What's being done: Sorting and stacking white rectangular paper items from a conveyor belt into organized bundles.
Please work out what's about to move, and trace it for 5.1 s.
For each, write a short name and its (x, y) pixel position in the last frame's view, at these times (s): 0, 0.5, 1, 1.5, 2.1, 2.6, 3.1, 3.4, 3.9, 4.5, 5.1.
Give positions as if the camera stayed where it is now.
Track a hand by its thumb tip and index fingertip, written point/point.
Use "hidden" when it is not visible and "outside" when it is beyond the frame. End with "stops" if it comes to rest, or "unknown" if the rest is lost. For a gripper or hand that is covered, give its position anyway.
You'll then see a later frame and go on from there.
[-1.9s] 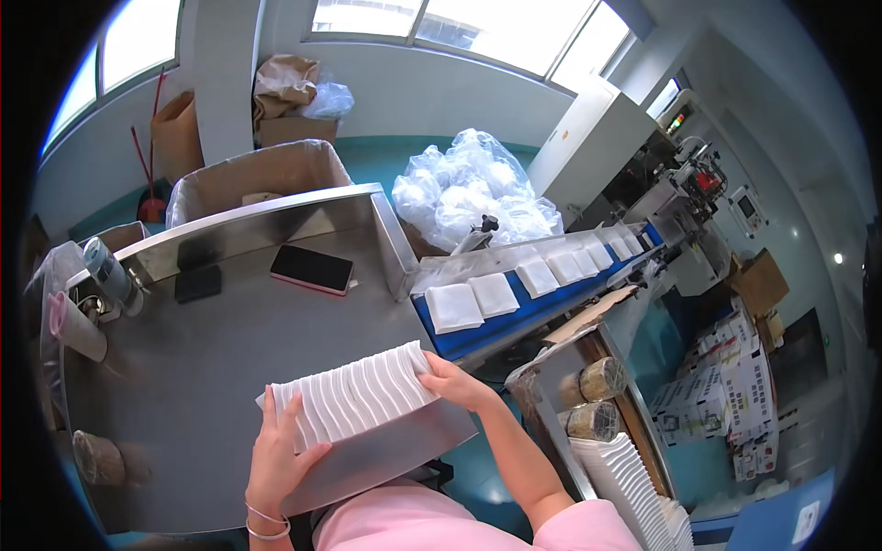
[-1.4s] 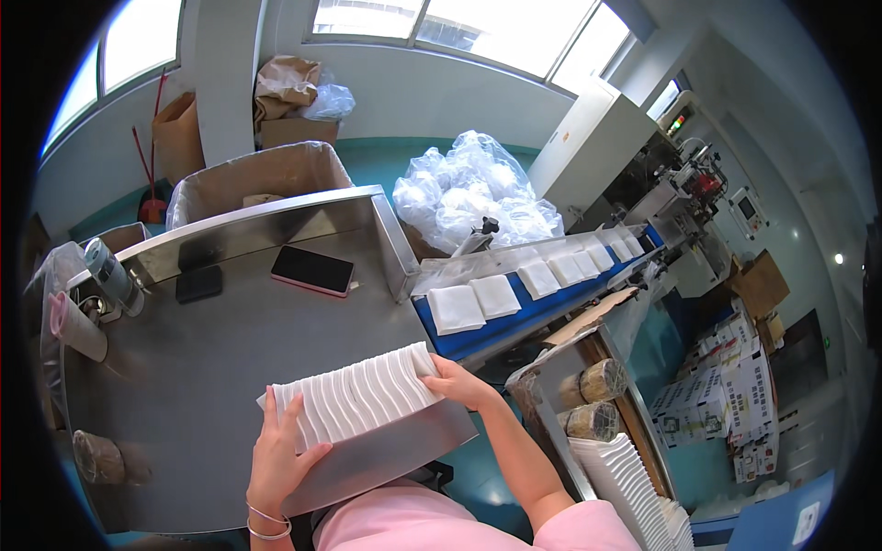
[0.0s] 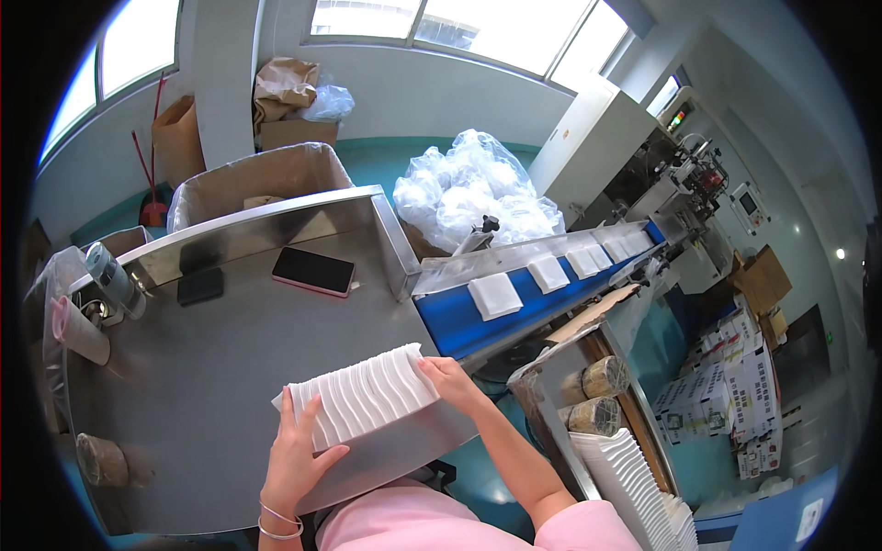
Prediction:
short stack of white folded napkins: (358, 395) (352, 396) (355, 393) (357, 391) (357, 391) (363, 391) (365, 389) (370, 390) (367, 390) (373, 386) (380, 382)
small white napkin bundle: hidden hidden hidden hidden hidden hidden hidden hidden (440, 333) (512, 287) (512, 287)
small white napkin bundle: hidden hidden hidden hidden hidden hidden hidden hidden hidden (448, 322) (599, 260)
left hand: (349, 451)/(317, 397) (368, 447)/(350, 379) (380, 437)/(377, 376) (391, 432)/(394, 369) (396, 426)/(398, 365) (403, 426)/(407, 368) (404, 425)/(410, 372) (408, 423)/(408, 365) (405, 423)/(413, 367) (409, 418)/(414, 366) (412, 416)/(416, 362)
right hand: (417, 370)/(411, 363) (407, 370)/(401, 353) (415, 365)/(410, 353) (407, 374)/(402, 368) (400, 380)/(399, 362) (411, 374)/(405, 362) (415, 370)/(404, 359) (441, 352)/(438, 345) (453, 344)/(448, 338) (460, 343)/(456, 337) (417, 373)/(407, 362)

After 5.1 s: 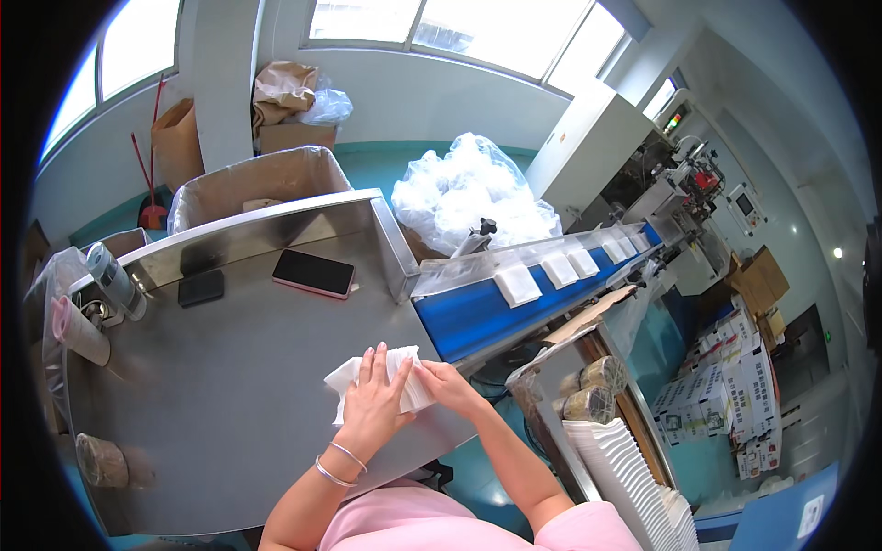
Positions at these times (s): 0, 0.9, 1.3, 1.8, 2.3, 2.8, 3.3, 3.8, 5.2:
short stack of white folded napkins: (380, 383) (379, 385) (382, 382) (387, 384) (397, 383) (394, 382) (394, 381) (393, 380) (411, 305)
small white napkin bundle: hidden (445, 338) (577, 272) (577, 272) (577, 272) (577, 272) (577, 272) hidden hidden
left hand: (413, 415)/(416, 363) (414, 417)/(421, 370) (417, 414)/(417, 363) (416, 424)/(400, 364) (421, 420)/(413, 366) (418, 419)/(414, 365) (423, 416)/(413, 360) (420, 422)/(412, 375) (411, 332)/(424, 312)
right hand: (417, 373)/(407, 363) (466, 337)/(456, 333) (416, 370)/(408, 364) (408, 374)/(402, 374) (421, 369)/(412, 355) (415, 374)/(406, 371) (410, 377)/(406, 374) (410, 376)/(399, 369) (500, 461)/(502, 442)

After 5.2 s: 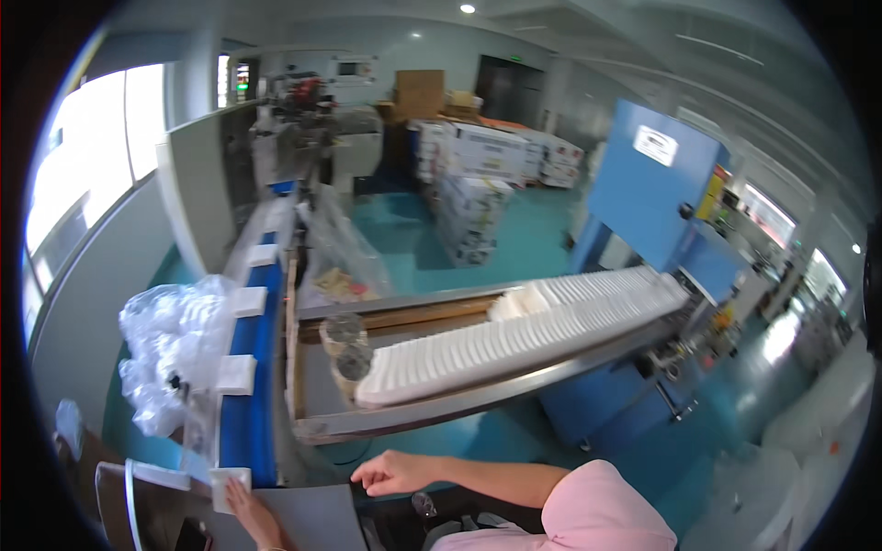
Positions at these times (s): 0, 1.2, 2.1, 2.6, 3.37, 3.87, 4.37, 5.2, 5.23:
long stack of white folded napkins: (462, 357) (462, 357) (495, 350) (495, 348) (494, 352) (494, 350) (501, 349) (402, 410) (383, 431)
tape-wrapped cylindrical weight: (343, 335) (375, 341) (523, 309) stops
left hand: (255, 499)/(239, 480) (382, 350)/(385, 320) (363, 380)/(368, 381) (364, 369)/(387, 347) (389, 380)/(401, 377) (382, 382)/(400, 383) (380, 389)/(401, 390) (332, 549)/(361, 546) outside
right hand: (377, 493)/(361, 481) (535, 322)/(522, 311) (601, 334)/(613, 330) (594, 330)/(602, 334) (558, 331)/(594, 312) (561, 346)/(585, 313) (561, 344)/(576, 310) (483, 332)/(474, 272) (467, 336)/(455, 274)

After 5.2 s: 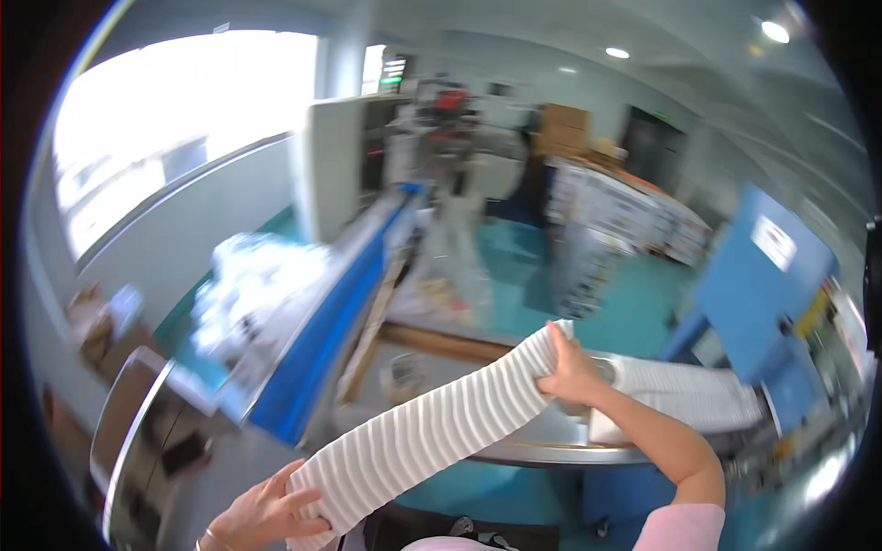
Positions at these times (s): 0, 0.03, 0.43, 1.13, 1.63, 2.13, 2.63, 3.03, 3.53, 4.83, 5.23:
long stack of white folded napkins: (430, 431) (406, 441) (252, 542) outside outside outside outside outside outside outside outside
small white napkin bundle: hidden hidden hidden hidden hidden hidden hidden hidden hidden (218, 463) (170, 378)
left hand: (304, 514)/(328, 525) (293, 524)/(320, 536) outside outside outside/(253, 548) (271, 487)/(240, 480) (258, 486)/(227, 474) unknown
right hand: (541, 386)/(554, 324) (524, 385)/(534, 321) (252, 442)/(212, 386) unknown

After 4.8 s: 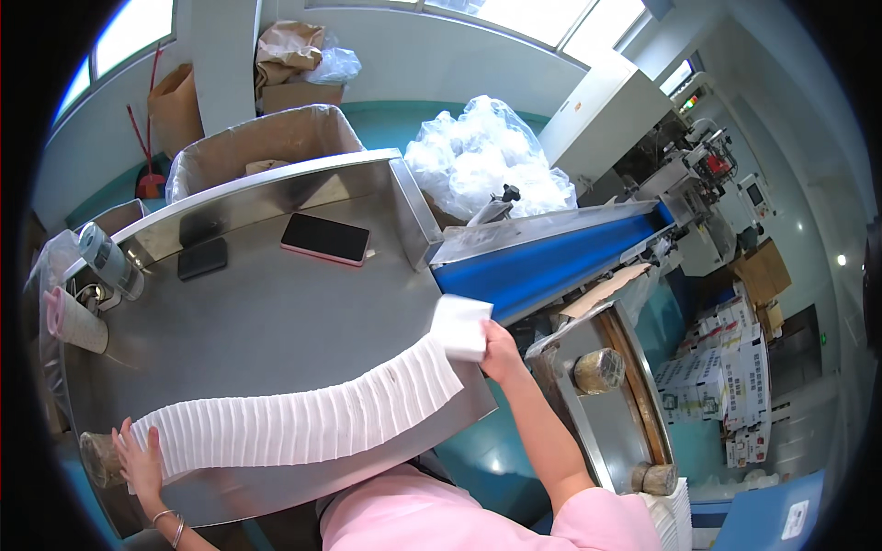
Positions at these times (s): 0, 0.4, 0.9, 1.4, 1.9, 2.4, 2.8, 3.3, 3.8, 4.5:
small white napkin bundle: (462, 326) (586, 232) (586, 232) (586, 232) (586, 232) (586, 232) hidden hidden hidden hidden
small white napkin bundle: hidden hidden hidden hidden (458, 288) (595, 234) (595, 234) (595, 234) (595, 234) hidden
small white napkin bundle: hidden hidden hidden hidden hidden (459, 310) (556, 248) stops
left hand: (153, 431)/(128, 422) (158, 430)/(129, 418) (165, 429)/(136, 415) (172, 429)/(142, 413) (180, 427)/(147, 411) (187, 428)/(153, 411) (194, 431)/(157, 411) unknown
right hand: (477, 325)/(463, 320) (444, 350)/(434, 350) (437, 365)/(430, 353) (453, 345)/(443, 339) (469, 336)/(458, 330) (475, 333)/(466, 327) (457, 344)/(446, 340) (448, 357)/(434, 355) (456, 346)/(449, 338) (443, 362)/(435, 349)

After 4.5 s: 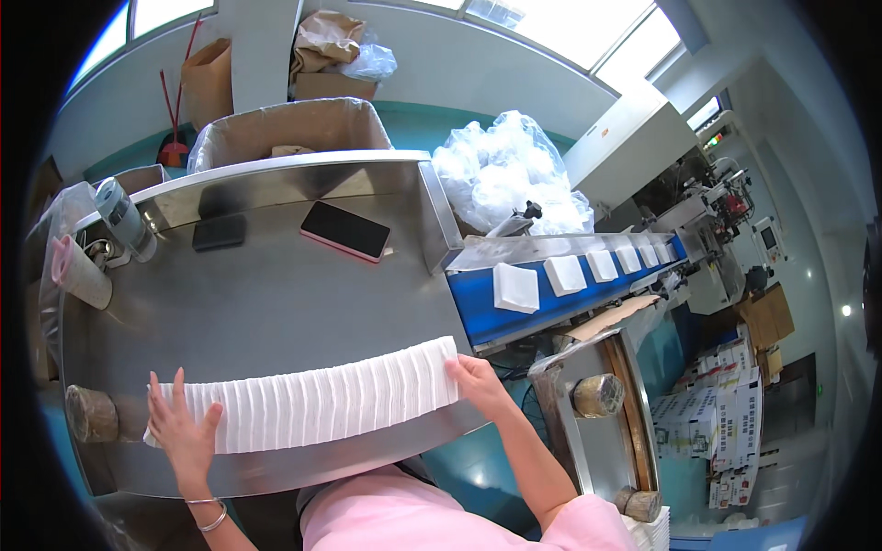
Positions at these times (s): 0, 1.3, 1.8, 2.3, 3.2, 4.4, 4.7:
long stack of white folded napkins: (309, 406) (313, 404) (317, 405) (318, 403) (323, 401) (334, 405) (337, 406)
small white napkin bundle: hidden hidden hidden hidden (455, 356) (605, 281) (605, 281)
small white napkin bundle: hidden hidden hidden hidden hidden (460, 342) (514, 294)
right hand: (450, 368)/(444, 354) (454, 360)/(443, 352) (449, 362)/(440, 356) (446, 366)/(440, 348) (469, 349)/(461, 339) (476, 343)/(468, 336) (443, 370)/(440, 346)

